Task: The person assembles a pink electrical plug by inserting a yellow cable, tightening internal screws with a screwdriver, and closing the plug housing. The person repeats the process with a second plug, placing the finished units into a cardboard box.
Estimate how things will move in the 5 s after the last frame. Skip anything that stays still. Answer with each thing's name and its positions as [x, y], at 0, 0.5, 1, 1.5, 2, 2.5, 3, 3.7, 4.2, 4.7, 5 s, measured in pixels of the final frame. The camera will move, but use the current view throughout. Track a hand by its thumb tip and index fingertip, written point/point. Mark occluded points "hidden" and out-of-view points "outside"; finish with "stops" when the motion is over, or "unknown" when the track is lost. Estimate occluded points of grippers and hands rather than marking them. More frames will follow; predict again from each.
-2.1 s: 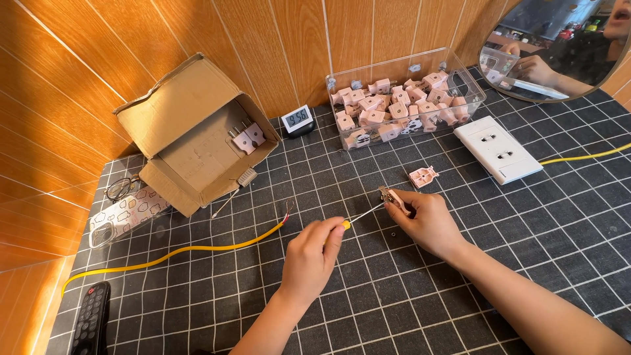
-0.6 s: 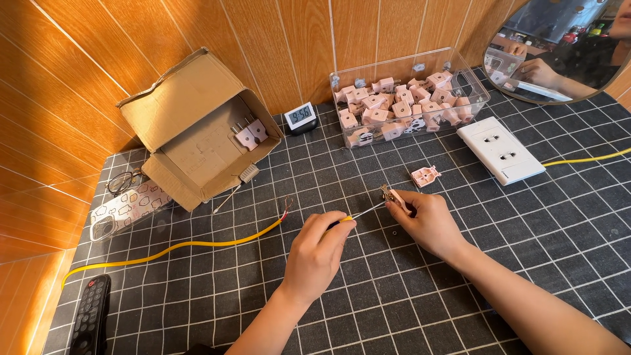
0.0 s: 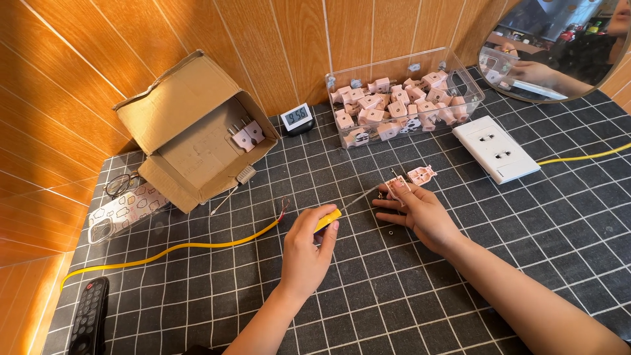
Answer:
yellow-handled screwdriver: [336, 213] [331, 224] [333, 231] [345, 251] [339, 257] [340, 260] [314, 225] [333, 223] [333, 224] [336, 219] [335, 217]
pink plug body with prongs: [397, 186] [395, 191] [390, 196] [385, 207] [373, 232] [371, 242] [378, 225] [390, 193] stops
left hand: [334, 223]/[336, 207] [343, 223]/[343, 222] [347, 224]/[350, 217] [353, 236]/[361, 225] [351, 232]/[356, 231] [353, 237]/[358, 236] [335, 224]/[331, 218] [336, 227]/[336, 219] [334, 224]/[337, 219] [337, 227]/[334, 207] [339, 225]/[334, 206]
right hand: [395, 184]/[380, 187] [394, 183]/[386, 203] [387, 186]/[382, 207] [387, 198]/[380, 220] [368, 229]/[370, 250] [366, 244]/[375, 261] [370, 223]/[372, 241] [385, 196]/[383, 210] [382, 197]/[380, 209] [386, 198]/[389, 212] [383, 201]/[389, 215]

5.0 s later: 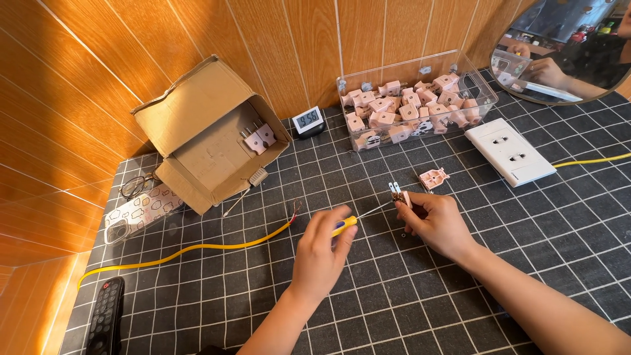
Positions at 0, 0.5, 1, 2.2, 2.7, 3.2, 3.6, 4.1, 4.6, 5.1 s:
pink plug body with prongs: [401, 198] [403, 197] [401, 198] [443, 165] [388, 223] [388, 226] [389, 227] [393, 217] [381, 231] [380, 231]
pink plug cover: [433, 178] [433, 178] [433, 178] [427, 179] [378, 237] [369, 239] [370, 235] [370, 226] [375, 232] [376, 232]
left hand: [352, 229]/[347, 210] [352, 228]/[352, 217] [349, 230]/[346, 219] [345, 233]/[345, 221] [372, 244]/[372, 226] [362, 236]/[359, 225] [380, 250]/[370, 225] [375, 244]/[367, 222] [377, 246]/[374, 230] [378, 248]/[377, 229]
right hand: [396, 205]/[402, 219] [399, 203]/[404, 218] [396, 203]/[409, 222] [441, 162]/[430, 172] [386, 222]/[377, 233] [386, 225]/[372, 232] [386, 226]/[374, 229] [388, 218]/[377, 217] [391, 218]/[369, 223] [381, 237]/[363, 230]

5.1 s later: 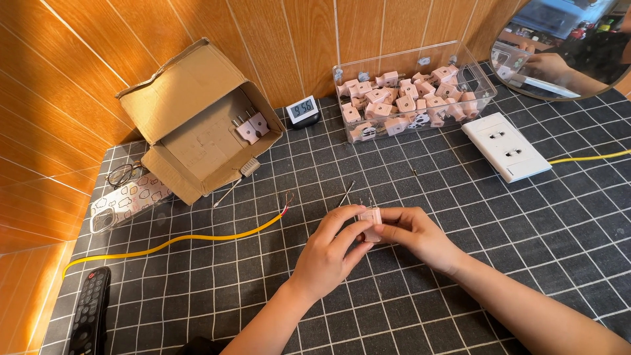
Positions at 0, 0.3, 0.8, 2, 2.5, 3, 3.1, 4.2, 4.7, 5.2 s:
pink plug body with prongs: [374, 223] [382, 207] [409, 180] [382, 206] [374, 206] [366, 219] [366, 221] [360, 223] [362, 225] [364, 227]
pink plug cover: [369, 224] [379, 208] [408, 181] [381, 208] [373, 208] [363, 220] [363, 222] [358, 224] [360, 226] [362, 228]
left hand: [370, 240]/[370, 221] [374, 243]/[373, 223] [339, 227]/[339, 215] [363, 249]/[369, 248] [371, 244]/[367, 237] [361, 227]/[357, 226] [361, 227]/[352, 217] [361, 226]/[355, 212] [361, 229]/[357, 215] [364, 231]/[361, 217]
right hand: [374, 229]/[356, 222] [377, 221]/[369, 203] [405, 187]/[408, 173] [375, 214]/[372, 209] [375, 221]/[366, 216] [362, 238]/[356, 224] [362, 240]/[355, 225] [393, 227]/[395, 226] [397, 235]/[394, 231] [393, 235]/[394, 232]

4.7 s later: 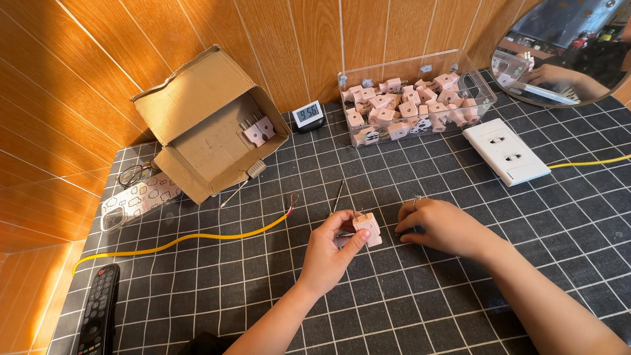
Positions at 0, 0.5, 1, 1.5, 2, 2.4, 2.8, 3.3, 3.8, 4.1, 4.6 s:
yellow-handled screwdriver: [337, 201] [337, 201] [337, 201] [337, 201] [337, 201] [337, 201] [337, 201] [336, 217] [344, 208] [355, 221] [355, 222]
pink plug body with prongs: [368, 228] [370, 229] [380, 240] [379, 243] [376, 240] [373, 238] [368, 226] [396, 191] [410, 174] [406, 176] [399, 185]
pink plug cover: [366, 229] [369, 230] [375, 240] [374, 243] [371, 240] [369, 239] [365, 227] [396, 194] [410, 176] [405, 178] [396, 187]
left hand: [367, 231]/[363, 218] [370, 234]/[367, 219] [377, 241]/[376, 228] [373, 241]/[376, 228] [369, 240]/[374, 225] [369, 238]/[373, 224] [368, 230]/[362, 219] [336, 229]/[332, 210] [339, 216]/[336, 202] [347, 230]/[350, 219] [348, 229]/[351, 222]
right hand: [403, 238]/[399, 234] [398, 238]/[399, 235] [384, 230]/[377, 234] [381, 236]/[372, 237] [379, 239]/[371, 245] [380, 236]/[370, 240] [372, 246]/[366, 233] [392, 204]/[390, 195] [406, 186]/[406, 175] [403, 191]/[403, 181] [395, 202]/[401, 191]

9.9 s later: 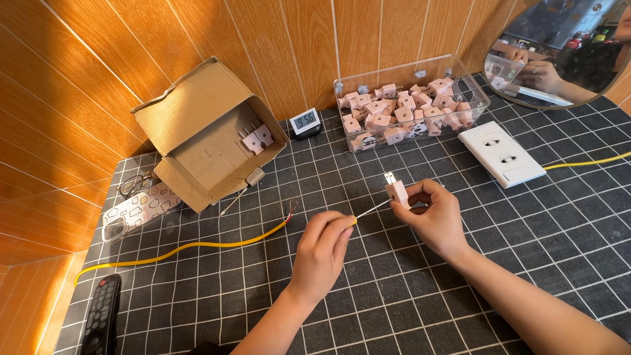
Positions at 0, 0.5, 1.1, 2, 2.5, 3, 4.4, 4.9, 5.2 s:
yellow-handled screwdriver: [353, 220] [354, 221] [353, 220] [354, 222] [355, 224] [356, 228] [355, 230] [357, 234] [356, 238]
left hand: [348, 229]/[354, 218] [350, 231]/[357, 226] [351, 228]/[346, 210] [349, 227]/[352, 221] [357, 233]/[356, 220] [348, 225]/[366, 235] [350, 231]/[362, 242] [352, 235]/[364, 240] [358, 241]/[372, 246]

